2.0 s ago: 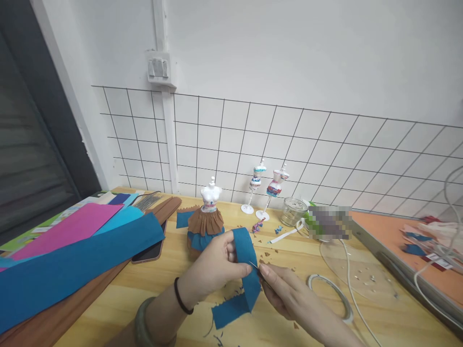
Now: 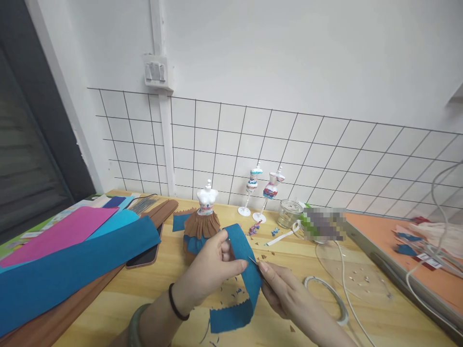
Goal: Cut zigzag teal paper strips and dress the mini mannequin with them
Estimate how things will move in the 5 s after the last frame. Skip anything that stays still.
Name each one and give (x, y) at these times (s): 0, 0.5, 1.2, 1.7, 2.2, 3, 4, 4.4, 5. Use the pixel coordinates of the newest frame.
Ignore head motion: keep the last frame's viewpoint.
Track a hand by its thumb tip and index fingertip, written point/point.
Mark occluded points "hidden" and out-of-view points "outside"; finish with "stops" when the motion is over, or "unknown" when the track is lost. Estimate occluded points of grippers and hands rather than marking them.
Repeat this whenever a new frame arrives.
teal paper strip with zigzag edge: (249, 270) (254, 265) (256, 261) (253, 262) (246, 266) (244, 279) stops
small black thread snips: (258, 265) (263, 262) (264, 258) (265, 258) (269, 265) (256, 277) (254, 276) stops
left hand: (253, 263)/(249, 239) (257, 260)/(248, 238) (255, 259)/(236, 228) (253, 256)/(240, 225) (246, 255)/(244, 234) (254, 279)/(256, 249) (251, 277)/(252, 246) (251, 277)/(252, 247) (252, 272)/(252, 246)
right hand: (258, 259)/(273, 292) (261, 253)/(274, 285) (263, 251)/(275, 282) (266, 249)/(278, 283) (249, 274)/(259, 281) (257, 265)/(263, 300) (254, 267)/(265, 300) (255, 269)/(266, 300) (256, 266)/(270, 299)

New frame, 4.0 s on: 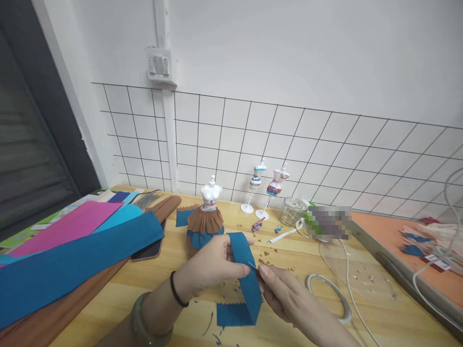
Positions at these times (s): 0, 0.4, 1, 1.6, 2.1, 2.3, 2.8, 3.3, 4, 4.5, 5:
teal paper strip with zigzag edge: (247, 276) (248, 276) (248, 275) (254, 270) (259, 263) (260, 263) (261, 265) (252, 266) (246, 271) stops
small black thread snips: (258, 272) (258, 272) (258, 270) (262, 265) (267, 258) (267, 258) (268, 257) (272, 261) (259, 270) stops
left hand: (255, 272)/(255, 243) (255, 273)/(256, 243) (256, 268)/(255, 242) (260, 265)/(255, 241) (262, 258)/(258, 251) (264, 258)/(261, 252) (263, 257)/(261, 255) (257, 257)/(252, 242) (257, 266)/(250, 231) (257, 273)/(249, 233) (258, 274)/(252, 244)
right hand: (258, 263)/(269, 295) (259, 265)/(269, 295) (259, 262)/(273, 294) (264, 257)/(271, 287) (267, 250)/(275, 279) (269, 249)/(276, 278) (269, 249)/(280, 279) (253, 264)/(265, 278) (261, 259)/(263, 293) (258, 262)/(265, 294) (257, 263)/(268, 296)

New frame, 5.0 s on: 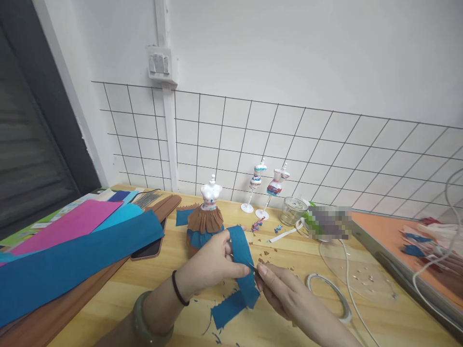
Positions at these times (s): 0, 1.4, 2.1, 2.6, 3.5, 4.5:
teal paper strip with zigzag edge: (245, 273) (249, 270) (255, 265) (256, 263) (248, 264) (246, 269)
small black thread snips: (256, 271) (259, 266) (264, 259) (265, 257) (269, 264) (257, 268)
left hand: (258, 273)/(252, 244) (256, 264)/(251, 239) (256, 256)/(246, 233) (258, 253)/(247, 233) (256, 252)/(250, 247) (255, 268)/(251, 239)
right hand: (256, 263)/(268, 296) (260, 260)/(267, 289) (263, 251)/(272, 279) (266, 250)/(274, 279) (253, 267)/(262, 281) (256, 259)/(266, 290)

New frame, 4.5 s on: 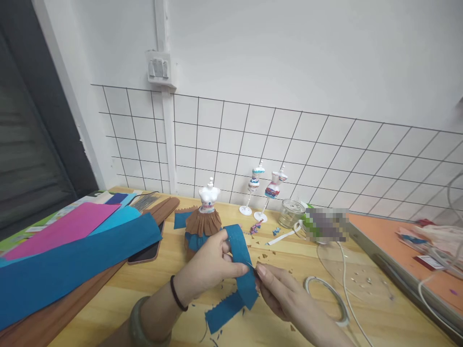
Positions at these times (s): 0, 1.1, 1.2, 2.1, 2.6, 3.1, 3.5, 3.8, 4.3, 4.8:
teal paper strip with zigzag edge: (245, 273) (245, 273) (245, 274) (248, 272) (252, 270) (255, 267) (257, 266) (254, 265) (246, 268) (245, 273)
small black thread snips: (255, 271) (255, 272) (255, 272) (257, 268) (260, 263) (263, 260) (263, 258) (273, 257) (260, 261) (256, 271)
left hand: (253, 271)/(249, 242) (256, 273)/(248, 248) (257, 273)/(249, 247) (255, 264)/(247, 243) (257, 263)/(247, 243) (257, 260)/(246, 239) (261, 259)/(247, 248) (256, 258)/(244, 247) (254, 258)/(248, 235) (253, 270)/(248, 243)
right hand: (254, 262)/(265, 293) (254, 262)/(264, 292) (254, 263)/(264, 293) (257, 261)/(266, 289) (261, 257)/(261, 287) (262, 253)/(261, 281) (263, 251)/(266, 278) (276, 245)/(263, 266) (258, 258)/(259, 281) (254, 260)/(266, 290)

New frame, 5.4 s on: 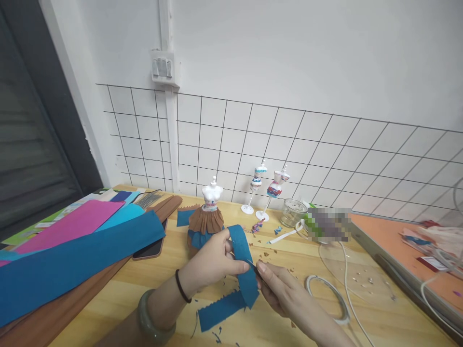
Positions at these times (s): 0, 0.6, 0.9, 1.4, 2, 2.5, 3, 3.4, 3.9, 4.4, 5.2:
teal paper strip with zigzag edge: (246, 272) (246, 272) (250, 270) (254, 268) (257, 266) (254, 266) (249, 273) (250, 273) (252, 272) (257, 268) (258, 267)
small black thread snips: (256, 269) (255, 268) (257, 264) (260, 260) (262, 259) (262, 260) (259, 267) (257, 266) (258, 263) (262, 258) (262, 256)
left hand: (255, 269)/(250, 242) (255, 268)/(250, 243) (259, 262)/(251, 241) (258, 259)/(246, 232) (260, 256)/(245, 242) (260, 254)/(248, 234) (258, 266)/(256, 237) (259, 267)/(254, 235) (259, 264)/(250, 234) (262, 257)/(251, 232) (261, 255)/(248, 231)
right hand: (256, 260)/(265, 292) (255, 262)/(268, 289) (256, 257)/(268, 287) (260, 254)/(272, 285) (262, 251)/(272, 283) (262, 254)/(274, 285) (259, 259)/(271, 289) (257, 260)/(273, 292) (257, 257)/(271, 287) (261, 253)/(272, 284) (262, 250)/(271, 280)

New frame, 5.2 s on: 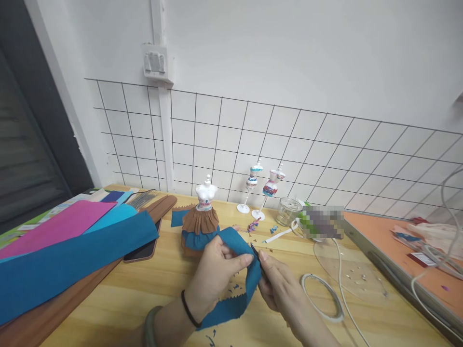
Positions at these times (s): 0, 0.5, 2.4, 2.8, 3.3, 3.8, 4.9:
teal paper strip with zigzag edge: (253, 267) (248, 280) (227, 340) (202, 321) (221, 311) (244, 275) (262, 265)
small black thread snips: (258, 255) (272, 256) hidden hidden hidden hidden hidden
mini mannequin in brown and teal skirt: (202, 217) (202, 217) (202, 217) (202, 217) (204, 223) (207, 242) (228, 284)
left hand: (256, 255)/(243, 230) (261, 273)/(259, 244) outside (202, 328)/(198, 315) (213, 213)/(207, 200) (218, 222)/(214, 216) (248, 263)/(245, 253)
right hand: (258, 250)/(266, 280) (260, 251)/(259, 269) unknown

